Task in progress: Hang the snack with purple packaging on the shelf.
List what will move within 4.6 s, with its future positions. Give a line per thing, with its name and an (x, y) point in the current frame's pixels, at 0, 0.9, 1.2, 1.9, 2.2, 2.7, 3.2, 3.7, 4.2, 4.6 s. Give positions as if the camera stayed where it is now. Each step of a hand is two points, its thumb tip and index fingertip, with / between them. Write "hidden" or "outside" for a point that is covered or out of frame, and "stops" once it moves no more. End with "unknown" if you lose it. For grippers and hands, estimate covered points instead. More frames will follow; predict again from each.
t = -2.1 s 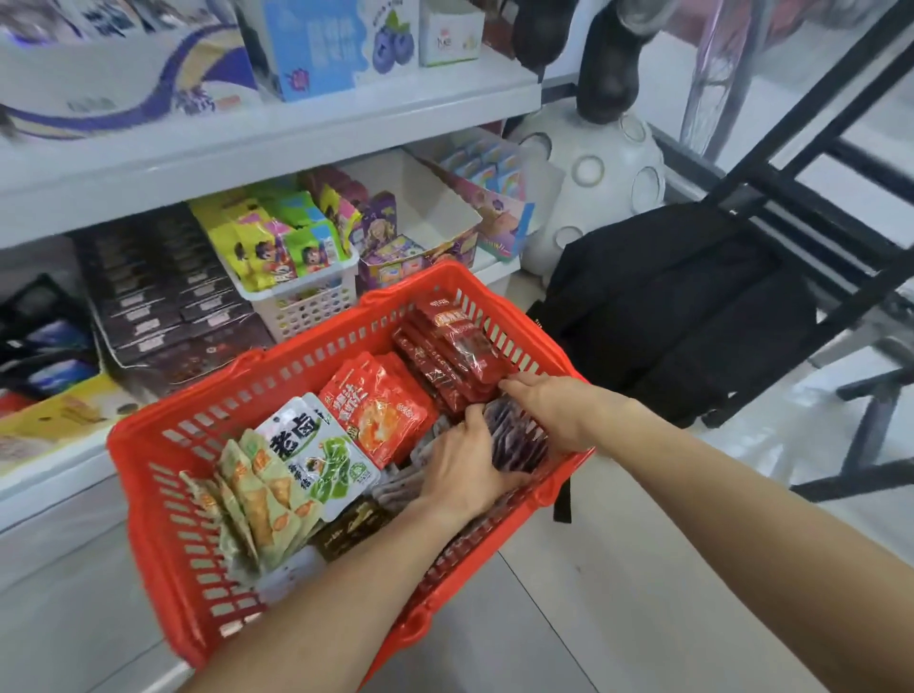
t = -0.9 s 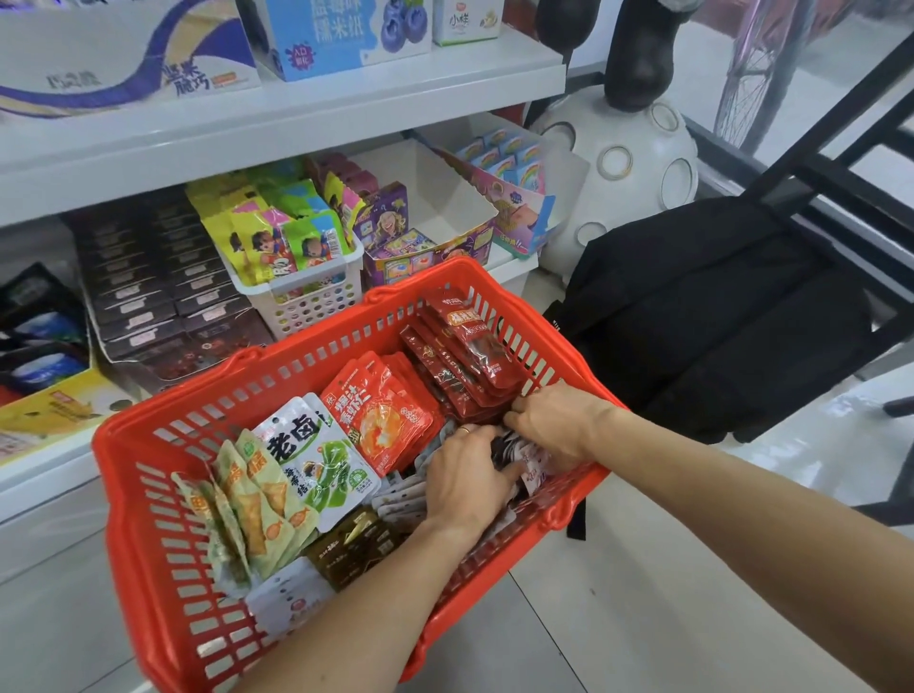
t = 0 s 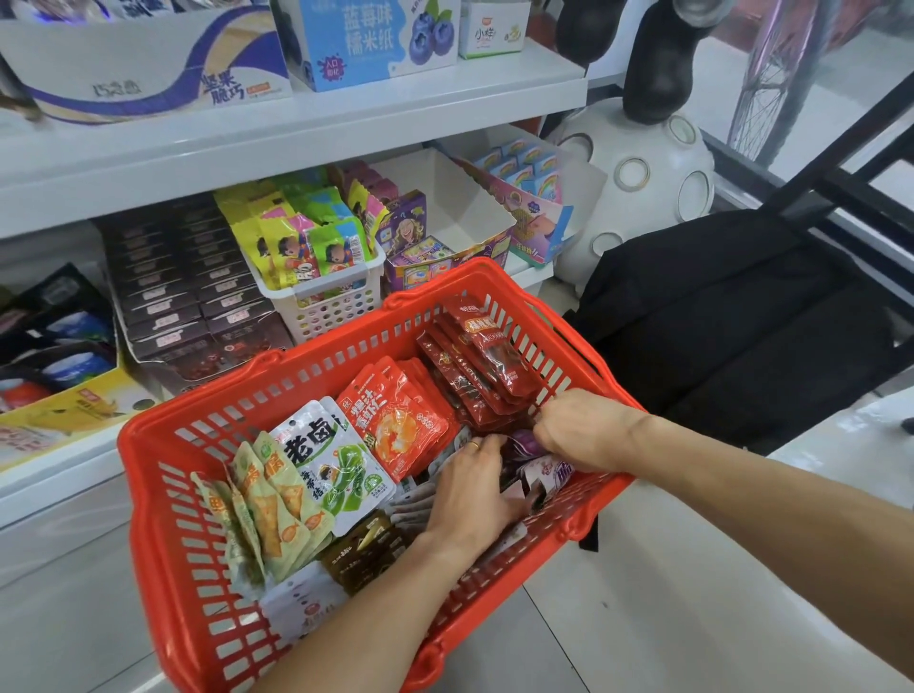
stack of purple and white snack packets: (534, 466) (512, 411) (448, 394) (422, 427) (407, 379) hidden hidden hidden hidden hidden
left hand: (531, 496)/(500, 430) (535, 459)/(488, 304) (461, 444)/(436, 357) (423, 391)/(415, 368) (366, 273)/(390, 303) unknown
right hand: (542, 438)/(545, 436) (525, 327)/(586, 287) (444, 327)/(473, 330) (402, 352)/(402, 346) (373, 281)/(384, 288) unknown

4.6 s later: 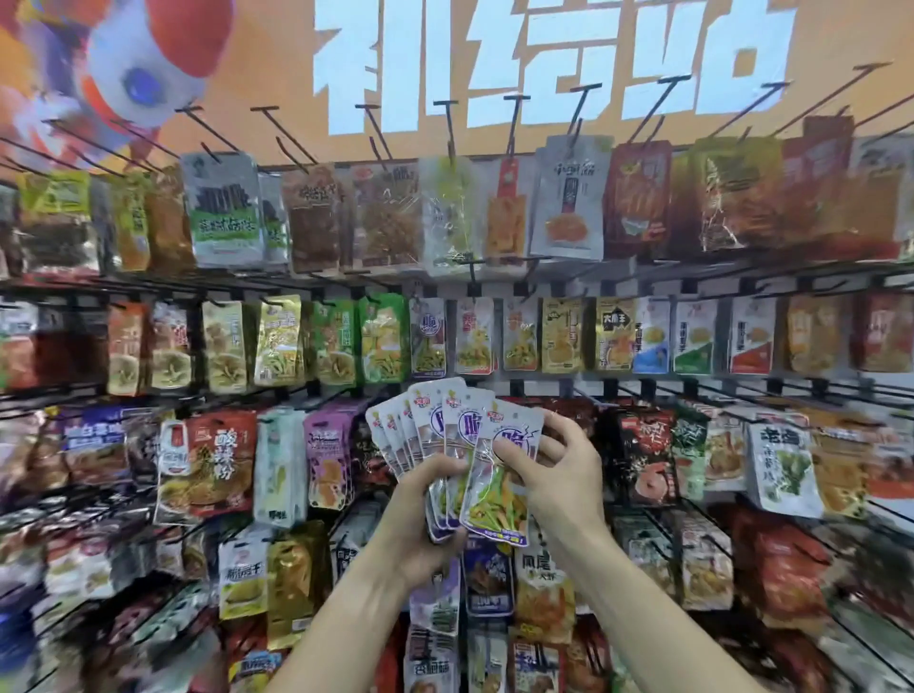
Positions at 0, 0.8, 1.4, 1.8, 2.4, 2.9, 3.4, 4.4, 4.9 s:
stack of purple and white snack packets: (431, 450) (337, 374) (334, 362) (352, 363) (366, 367) (339, 373) (341, 362) (346, 374) (326, 378)
purple and white snack packet: (501, 472) (418, 336) (419, 334) (422, 327) (409, 307) hidden hidden hidden hidden
purple and white snack packet: hidden hidden hidden hidden (427, 372) (415, 336) (420, 340) hidden hidden
left hand: (483, 476)/(493, 482) (358, 383)/(387, 387) (362, 371)/(382, 377) (376, 373)/(397, 379) (404, 367)/(424, 377) (367, 372)/(382, 382) (370, 364)/(382, 369) (377, 364)/(390, 370) (354, 369)/(373, 378)
right hand: (493, 439)/(525, 416) (411, 304)/(424, 287) (415, 311)/(425, 297) (415, 325)/(430, 306) (421, 354)/(454, 340) (410, 314)/(425, 293) (410, 331)/(426, 304) (421, 330)/(431, 315) (416, 321)/(429, 297)

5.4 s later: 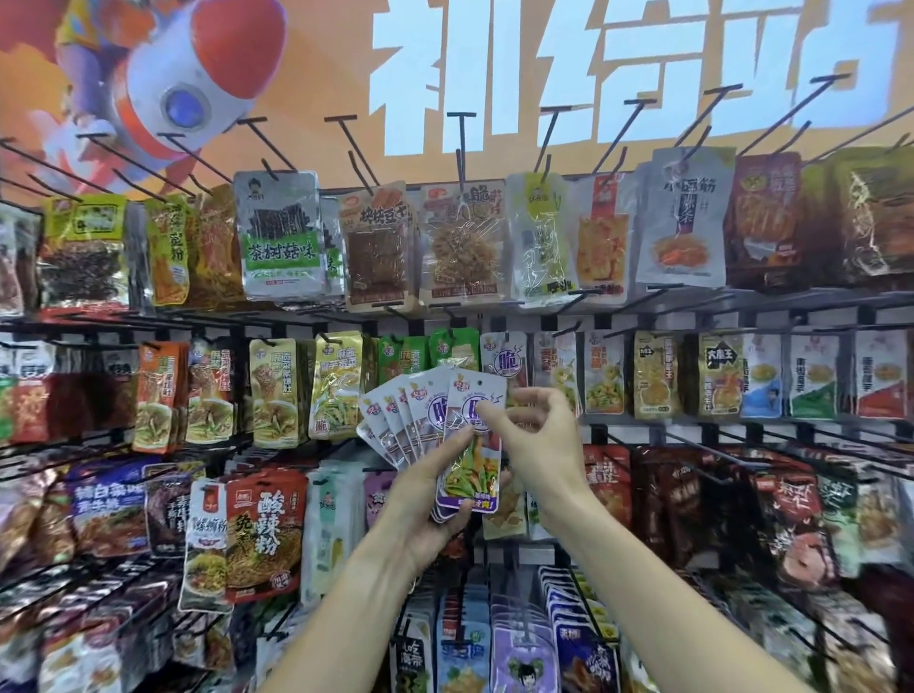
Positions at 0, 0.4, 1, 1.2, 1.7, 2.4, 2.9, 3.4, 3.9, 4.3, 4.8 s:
stack of purple and white snack packets: (423, 432) (440, 436) (426, 436) (427, 428) (416, 428) (431, 435) (423, 427) (422, 423) (430, 432) (422, 427) (396, 427)
purple and white snack packet: (473, 443) (510, 435) (507, 379) (507, 381) (503, 361) hidden hidden hidden hidden hidden hidden
purple and white snack packet: hidden hidden hidden hidden (475, 442) (509, 376) (504, 380) (505, 358) hidden hidden hidden
purple and white snack packet: hidden hidden hidden hidden hidden hidden hidden (483, 440) (514, 378) (505, 378) (503, 364)
left hand: (482, 431)/(493, 437) (481, 436)/(498, 441) (452, 425)/(473, 429) (456, 422)/(475, 425) (484, 434)/(488, 435) (459, 428)/(480, 434) (451, 424)/(475, 429) (485, 428)/(495, 430) (460, 423)/(474, 430) (452, 419)/(471, 429) (472, 430)/(476, 442)
right hand: (484, 399)/(512, 392) (501, 404)/(522, 390) (503, 350)/(520, 325) (501, 357)/(516, 332) (481, 401)/(506, 394) (506, 347)/(524, 326) (498, 359)/(516, 332) (481, 409)/(499, 402) (515, 352)/(530, 329) (506, 356)/(522, 333) (477, 402)/(501, 399)

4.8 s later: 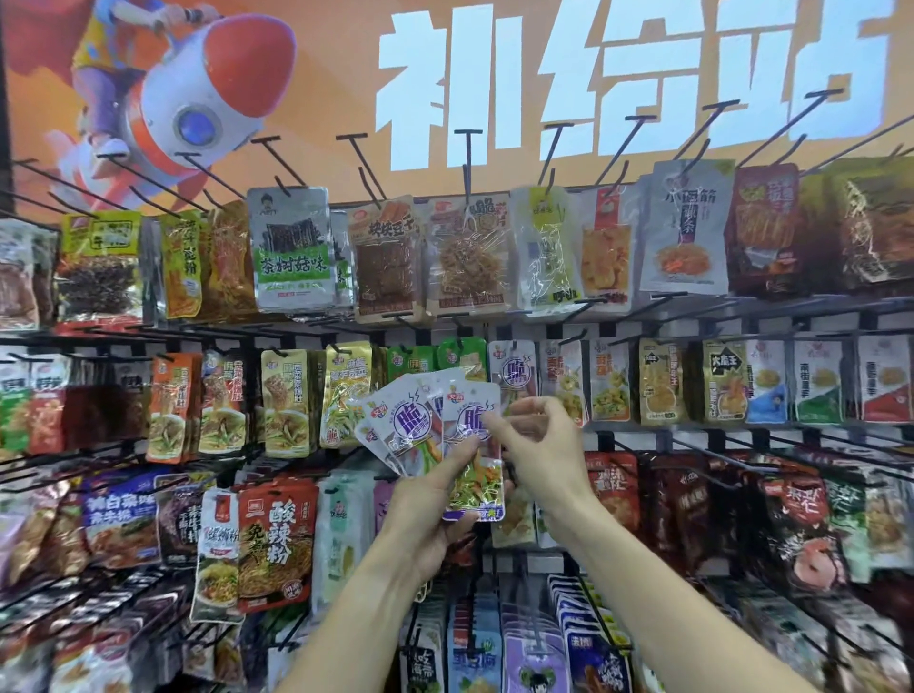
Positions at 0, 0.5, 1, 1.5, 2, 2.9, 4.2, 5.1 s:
stack of purple and white snack packets: (408, 434) (445, 439) (437, 440) (415, 439) (454, 432) (449, 426) (432, 414) (448, 414)
purple and white snack packet: (473, 450) (517, 410) (514, 389) (511, 370) hidden hidden hidden hidden
purple and white snack packet: hidden hidden hidden (471, 452) (516, 425) (513, 392) hidden hidden
purple and white snack packet: hidden hidden hidden hidden hidden hidden (517, 388) (512, 356)
left hand: (483, 437)/(487, 449) (477, 428)/(493, 436) (476, 438)/(482, 446) (496, 448)/(494, 457) (480, 429)/(499, 432) (479, 430)/(464, 427) (447, 426)/(439, 427) (472, 421)/(487, 426)
right hand: (487, 409)/(510, 406) (522, 386)/(531, 364) (519, 361)/(527, 340) (494, 393)/(515, 395) (507, 393)/(523, 371) (506, 367)/(519, 352) (515, 359)/(527, 333) (486, 398)/(518, 378)

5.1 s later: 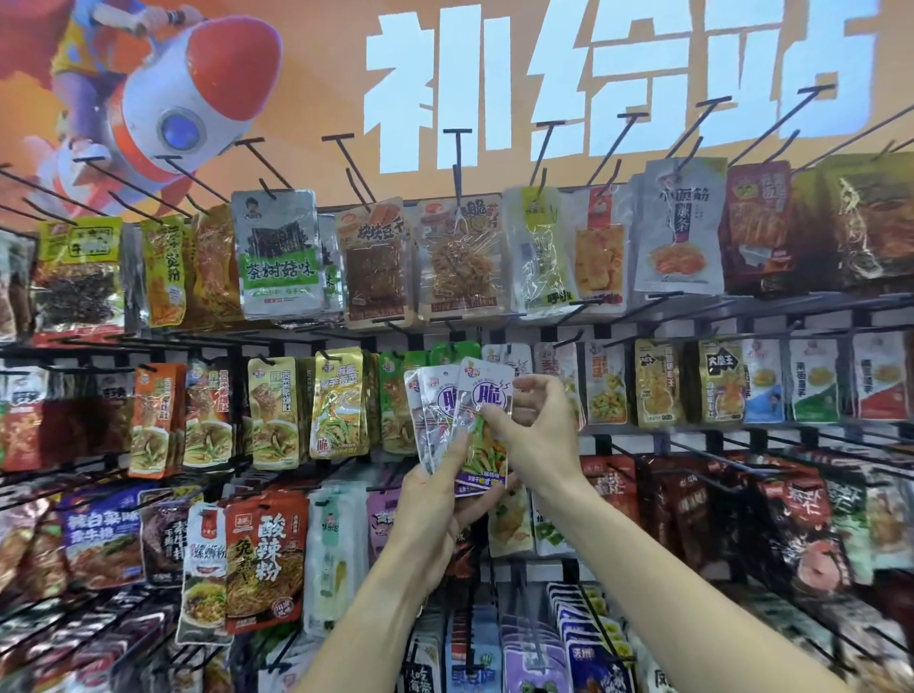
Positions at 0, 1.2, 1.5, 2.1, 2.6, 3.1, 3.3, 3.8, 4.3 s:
stack of purple and white snack packets: (443, 421) (415, 415) (430, 413) (442, 423) (435, 415) (479, 417) (507, 408) (514, 394) (515, 394)
purple and white snack packet: (484, 426) (508, 390) (507, 395) hidden hidden hidden hidden hidden hidden
left hand: (467, 428)/(483, 433) (427, 416)/(440, 416) (446, 415)/(461, 422) (446, 419)/(470, 430) (444, 415)/(470, 444) (494, 413)/(489, 409) (516, 402)/(504, 399) (510, 380)/(497, 340) (513, 384)/(495, 339)
right hand: (481, 403)/(514, 382) (516, 375)/(527, 339) (508, 385)/(517, 349) (514, 369)/(525, 347) (509, 361)/(525, 336) (520, 359)/(523, 356) (518, 377)/(531, 360) (509, 360)/(517, 336) (511, 370)/(518, 348)

